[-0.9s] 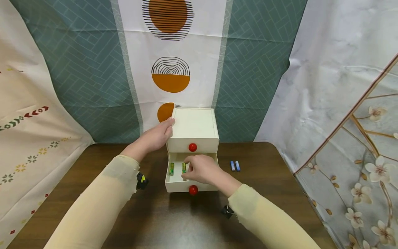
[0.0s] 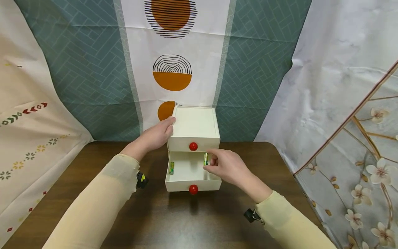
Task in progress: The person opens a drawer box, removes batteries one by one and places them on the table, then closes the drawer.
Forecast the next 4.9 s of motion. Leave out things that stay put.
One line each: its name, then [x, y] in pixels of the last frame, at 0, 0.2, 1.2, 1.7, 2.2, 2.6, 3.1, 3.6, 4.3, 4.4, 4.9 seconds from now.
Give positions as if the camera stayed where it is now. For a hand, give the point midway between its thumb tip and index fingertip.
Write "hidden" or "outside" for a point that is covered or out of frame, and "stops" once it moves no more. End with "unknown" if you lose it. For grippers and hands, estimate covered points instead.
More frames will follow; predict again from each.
green battery: [206, 159] [211, 158] [233, 166] [236, 176] [236, 179] stops
right hand: [204, 164] [209, 162] [232, 168] [235, 179] [234, 182] [234, 181] [233, 181] [233, 181] [232, 170] [231, 168] [222, 164]

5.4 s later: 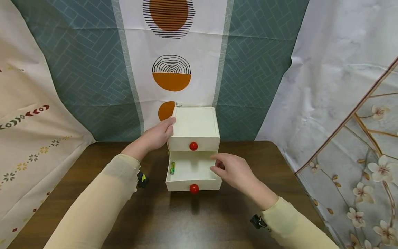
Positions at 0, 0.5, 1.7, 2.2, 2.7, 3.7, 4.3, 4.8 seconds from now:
right hand: [209, 166] [195, 167] [176, 167] [171, 170] [171, 171] [170, 172] [174, 172] [174, 170]

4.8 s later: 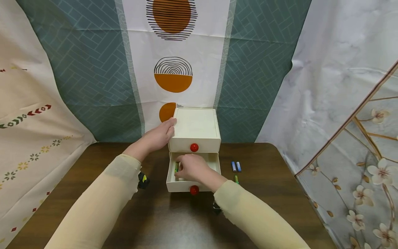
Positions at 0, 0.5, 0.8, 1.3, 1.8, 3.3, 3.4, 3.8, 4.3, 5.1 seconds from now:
green battery: [177, 167] [178, 167] [181, 167] [186, 167] [192, 166] [231, 163] [232, 164] [239, 166] [243, 172] [241, 180]
right hand: [175, 171] [176, 169] [178, 169] [183, 170] [190, 169] [229, 165] [230, 165] [237, 168] [241, 174] [239, 182]

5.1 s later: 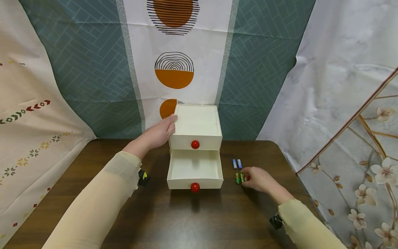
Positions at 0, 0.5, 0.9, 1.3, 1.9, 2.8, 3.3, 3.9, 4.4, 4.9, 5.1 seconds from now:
right hand: [240, 180] [241, 179] [240, 179] [240, 179] [240, 176] [228, 172] [220, 178] [207, 186] [196, 189] [194, 191] [193, 191]

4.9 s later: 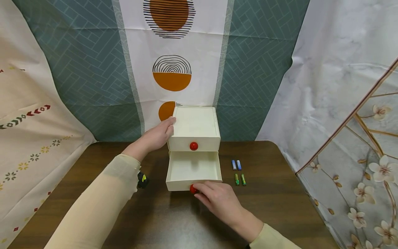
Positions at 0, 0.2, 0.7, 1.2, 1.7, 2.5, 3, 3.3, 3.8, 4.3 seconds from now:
white drawer with red knob: [194, 185] [194, 185] [194, 184] [194, 178] [194, 171] [194, 158] stops
right hand: [192, 192] [191, 192] [191, 191] [190, 184] [190, 177] [190, 164] [191, 162] [191, 162] [191, 162] [190, 165]

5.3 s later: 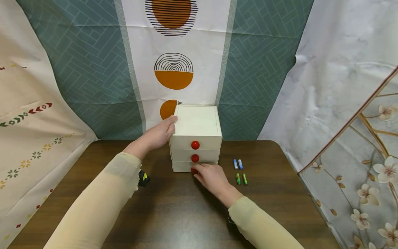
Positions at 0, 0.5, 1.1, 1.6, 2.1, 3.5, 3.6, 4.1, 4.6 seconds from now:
white drawer with red knob: [195, 167] [194, 167] [194, 167] [194, 167] [194, 171] [194, 183] stops
right hand: [192, 172] [192, 172] [191, 171] [191, 171] [190, 176] [191, 189] stops

